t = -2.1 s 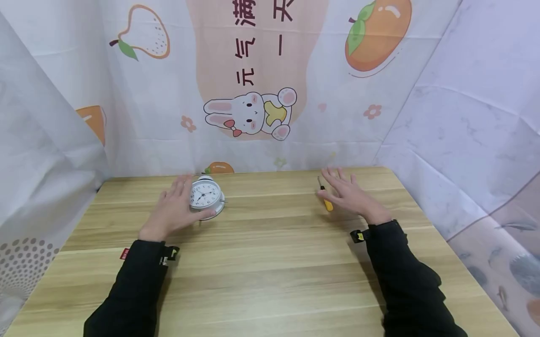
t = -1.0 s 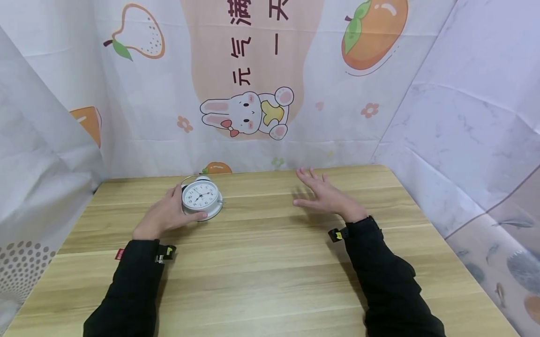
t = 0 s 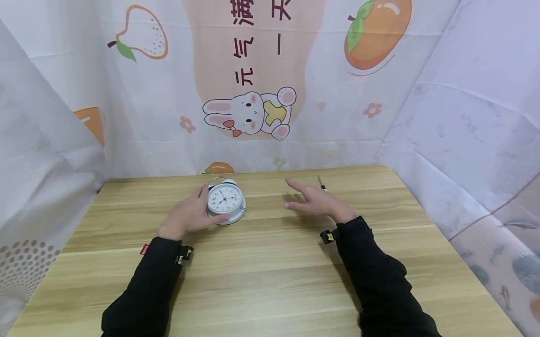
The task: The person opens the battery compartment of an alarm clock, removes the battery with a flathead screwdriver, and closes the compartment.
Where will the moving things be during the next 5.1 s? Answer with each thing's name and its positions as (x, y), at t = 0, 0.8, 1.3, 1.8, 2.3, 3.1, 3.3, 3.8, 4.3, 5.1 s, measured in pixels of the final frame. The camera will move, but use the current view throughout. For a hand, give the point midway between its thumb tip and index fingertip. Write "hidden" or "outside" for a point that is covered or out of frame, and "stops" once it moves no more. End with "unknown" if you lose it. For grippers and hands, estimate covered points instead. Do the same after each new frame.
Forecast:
white twin-bell alarm clock: (226, 201) (258, 208) (265, 212) stops
left hand: (221, 200) (255, 206) (262, 210) (261, 211) (260, 211) (255, 212) stops
right hand: (289, 192) (280, 202) (277, 208) (276, 208) (278, 209) (284, 212) (283, 211) (282, 211) stops

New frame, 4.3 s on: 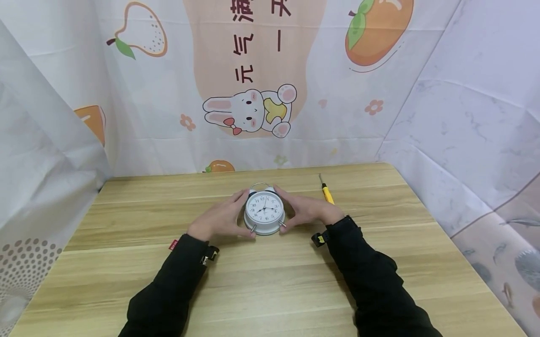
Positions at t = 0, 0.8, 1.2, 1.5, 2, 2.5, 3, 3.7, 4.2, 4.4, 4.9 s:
white twin-bell alarm clock: (264, 211) (264, 212) (264, 212) (263, 211) (266, 209) (265, 207) (267, 200) (268, 197) (266, 197) (265, 196) (266, 205)
right hand: (281, 208) (279, 210) (277, 213) (275, 213) (276, 211) (276, 209) (278, 201) (278, 194) (276, 193) (274, 189) (273, 194)

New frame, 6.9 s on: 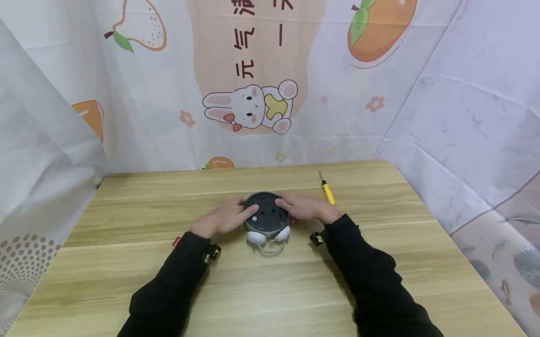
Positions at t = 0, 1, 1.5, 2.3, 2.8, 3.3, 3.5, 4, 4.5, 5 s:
black battery cover: (266, 199) (266, 199) (266, 199) (264, 199) (265, 199) (265, 199) (266, 199) (266, 199) (280, 190) (291, 191)
left hand: (257, 209) (257, 212) (266, 212) stops
right hand: (279, 203) (278, 198) (272, 201) (269, 202) (270, 203) (270, 204) (270, 205) (272, 200) (288, 190) (300, 190)

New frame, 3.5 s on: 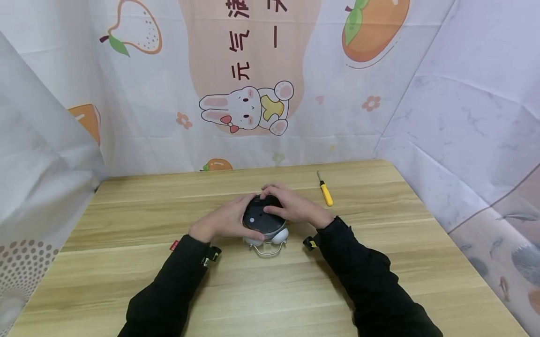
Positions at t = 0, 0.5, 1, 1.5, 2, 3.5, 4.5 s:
black battery cover: (263, 200) (264, 200) (277, 191) (288, 191) (293, 197) stops
right hand: (267, 205) (270, 200) (286, 191) (297, 190) (302, 194) (322, 185) (330, 196)

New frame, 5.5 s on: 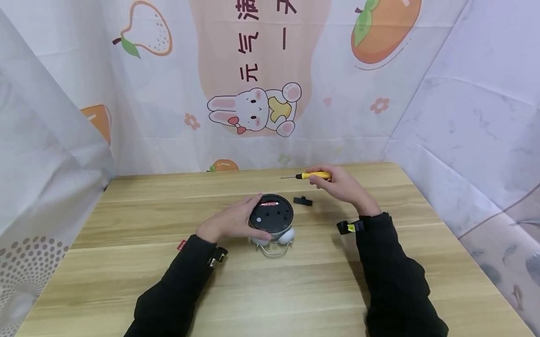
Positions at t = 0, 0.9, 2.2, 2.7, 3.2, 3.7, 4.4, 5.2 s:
yellow-handled screwdriver: (308, 176) (301, 187) (298, 189) (295, 190) (293, 190) (294, 193) (297, 195) (297, 195)
right hand: (313, 176) (304, 186) (302, 188) (298, 187) (296, 187) (295, 193) (300, 195) (301, 194)

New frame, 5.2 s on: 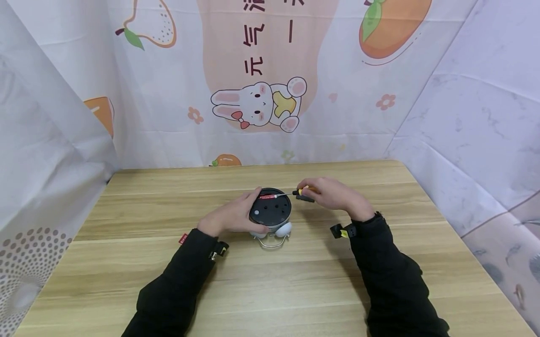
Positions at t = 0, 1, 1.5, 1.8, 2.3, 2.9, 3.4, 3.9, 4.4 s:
yellow-handled screwdriver: (301, 192) (300, 189) (302, 189) (302, 189) (303, 190) (303, 189) (306, 186) (313, 184) (320, 185)
right hand: (304, 191) (305, 190) (306, 189) (306, 189) (307, 190) (308, 190) (310, 186) (317, 184) (324, 185)

